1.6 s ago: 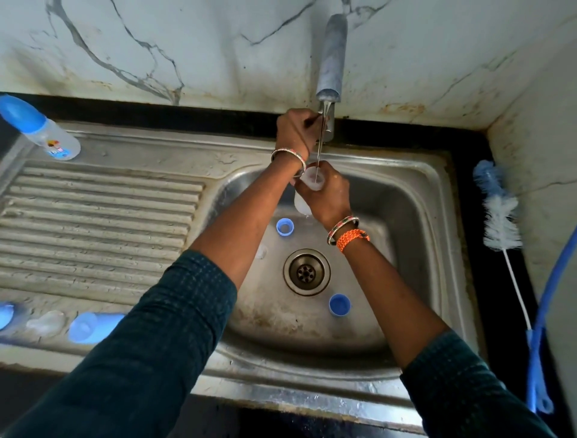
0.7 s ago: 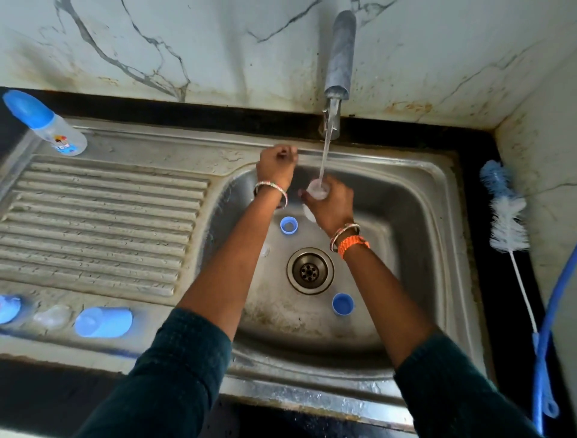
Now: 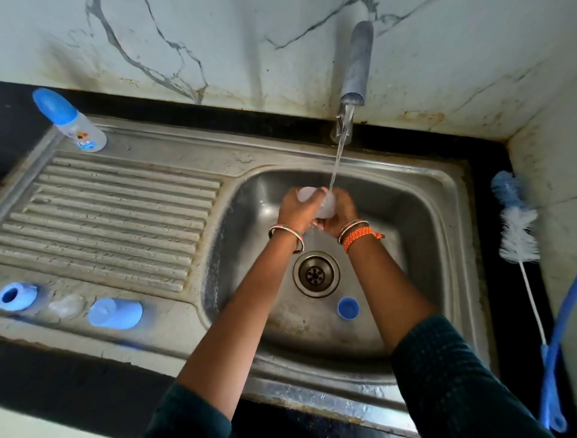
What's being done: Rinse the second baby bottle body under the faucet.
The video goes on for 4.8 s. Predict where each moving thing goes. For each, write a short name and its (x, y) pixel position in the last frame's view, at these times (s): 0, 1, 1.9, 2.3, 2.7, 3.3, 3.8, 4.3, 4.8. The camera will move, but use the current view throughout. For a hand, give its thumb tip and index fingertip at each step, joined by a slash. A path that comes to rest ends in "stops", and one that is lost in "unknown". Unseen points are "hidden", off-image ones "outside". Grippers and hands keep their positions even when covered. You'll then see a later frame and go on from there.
translucent baby bottle body: (317, 201) (316, 209) (319, 207) (318, 204) (317, 202) (332, 190) (320, 206) (321, 183) (325, 203)
left hand: (323, 187)/(317, 194) (307, 204)/(319, 208) (312, 205)/(323, 208) (309, 202)/(321, 205) (304, 206)/(318, 213) (305, 191)/(312, 194) (289, 214)/(305, 217) (291, 210)/(305, 211) (316, 193)/(318, 188)
right hand: (328, 191)/(314, 195) (356, 150)/(351, 152) (333, 134)/(332, 132) (348, 131)/(335, 149) (310, 197)/(319, 183) (334, 183)/(311, 192) (310, 210)/(324, 191) (317, 182)/(338, 162) (332, 197)/(320, 210)

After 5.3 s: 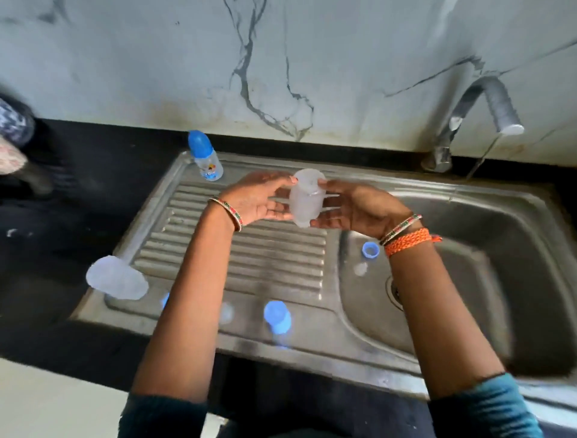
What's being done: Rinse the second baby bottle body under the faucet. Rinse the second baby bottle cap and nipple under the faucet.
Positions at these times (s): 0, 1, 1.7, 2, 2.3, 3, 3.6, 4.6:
translucent baby bottle body: (307, 197) (131, 234) (135, 230) (135, 230) (135, 230) hidden hidden hidden
blue bottle screw ring: (371, 249) (371, 249) (371, 249) (371, 249) (365, 247) (436, 206) (440, 198) (439, 195)
left hand: (298, 186)/(298, 184) (117, 228)/(129, 221) (97, 187)/(104, 173) (279, 197)/(289, 190) (364, 219)/(371, 218) (436, 193)/(449, 197) (439, 192)/(445, 190) (432, 182)/(446, 202)
right hand: (316, 187)/(307, 191) (131, 226)/(138, 224) (158, 193)/(167, 195) (311, 203)/(307, 205) (362, 248)/(368, 249) (443, 191)/(449, 200) (460, 174)/(446, 188) (483, 215)/(452, 194)

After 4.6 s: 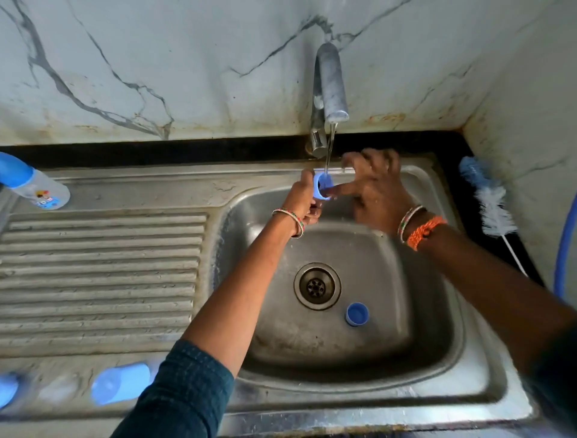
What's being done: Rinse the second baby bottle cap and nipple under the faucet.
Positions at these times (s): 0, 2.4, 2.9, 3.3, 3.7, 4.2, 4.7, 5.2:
blue bottle screw ring: (323, 185) (322, 188) (322, 189) (329, 191) (327, 190) (325, 188) (298, 212) (62, 283)
right hand: (360, 205)/(327, 186) (331, 173)/(322, 182) (317, 162)/(314, 197) (317, 205)/(312, 175) unknown

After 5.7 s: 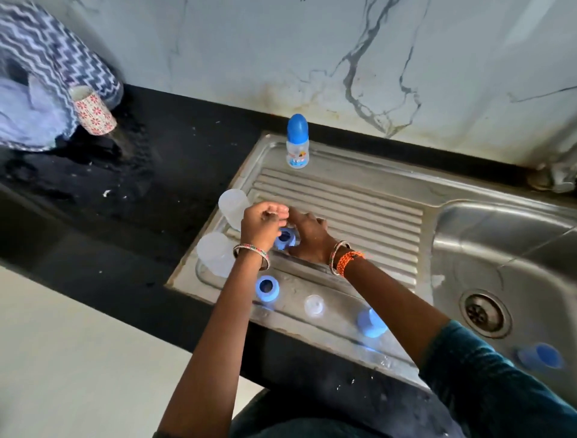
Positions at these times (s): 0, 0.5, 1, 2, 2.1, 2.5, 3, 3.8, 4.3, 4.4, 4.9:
clear silicone bottle nipple: (437, 281) (437, 281) (502, 247) (575, 220) outside outside outside (555, 237) (568, 232) (568, 231) (567, 227)
left hand: (273, 214)/(285, 210) (432, 222)/(440, 215) (494, 237)/(500, 233) (576, 220)/(570, 226) (570, 211)/(568, 229) (570, 214)/outside (569, 198)/outside (554, 224)/(566, 235) (541, 216)/(563, 226) (538, 213)/(560, 228) (539, 235)/(562, 230)
right hand: (284, 251)/(282, 214) (460, 264)/(456, 255) (500, 248)/(497, 239) outside/(571, 224) outside/(576, 222) outside/(561, 230) outside outside/(557, 235) outside (565, 245)/(546, 238) (573, 238)/(575, 226)

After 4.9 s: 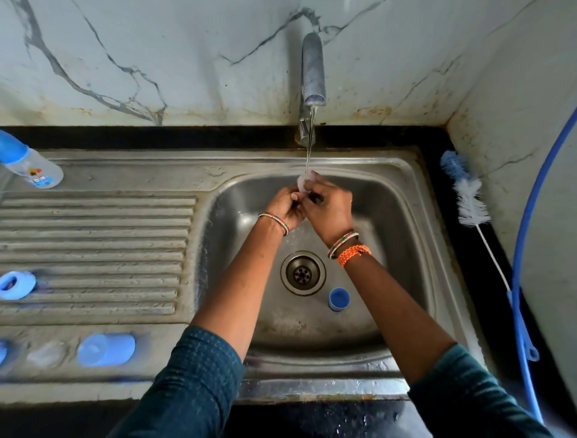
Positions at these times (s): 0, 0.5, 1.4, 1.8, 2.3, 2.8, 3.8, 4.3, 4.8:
clear silicone bottle nipple: (307, 182) (309, 184) (303, 192) (300, 200) (299, 204) (302, 166) (79, 281) (76, 284) (74, 288)
left hand: (300, 193)/(307, 185) (305, 189)/(309, 184) (281, 211)/(284, 200) (288, 212)/(296, 210) (273, 220)/(285, 216) (273, 217)/(285, 213) outside/(15, 275) (59, 262)/(70, 253) (276, 262)/(286, 261)
right hand: (303, 193)/(304, 180) (312, 191)/(310, 186) (299, 205)/(303, 189) (304, 194)/(287, 202) (293, 213)/(301, 195) (293, 173)/(303, 163) (69, 287)/(74, 268) (107, 266)/(109, 233) (327, 299)/(337, 280)

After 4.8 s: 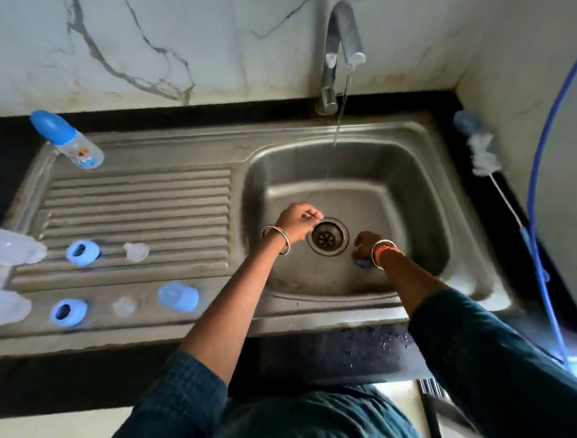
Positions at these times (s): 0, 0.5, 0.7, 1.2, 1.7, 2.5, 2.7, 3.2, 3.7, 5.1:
blue bottle cap: (362, 259) (340, 145) (338, 148) (334, 133) (336, 147) (341, 129) (334, 131) (326, 126) (330, 128) (327, 148)
left hand: (313, 219)/(321, 218) (326, 132)/(335, 132) (323, 127)/(343, 133) (319, 126)/(331, 146) (327, 154)/(325, 142) (323, 119)/(345, 124) (332, 123)/(336, 131) (319, 114)/(340, 117) (330, 134)/(336, 132) (328, 157)/(318, 139)
right hand: (355, 255)/(361, 239) (338, 148)/(345, 141) (323, 148)/(324, 140) (350, 110)/(340, 123) (333, 164)/(331, 153) (331, 112)/(338, 120) (343, 105)/(333, 118) (324, 113)/(317, 100) (340, 146)/(333, 113) (364, 158)/(341, 131)

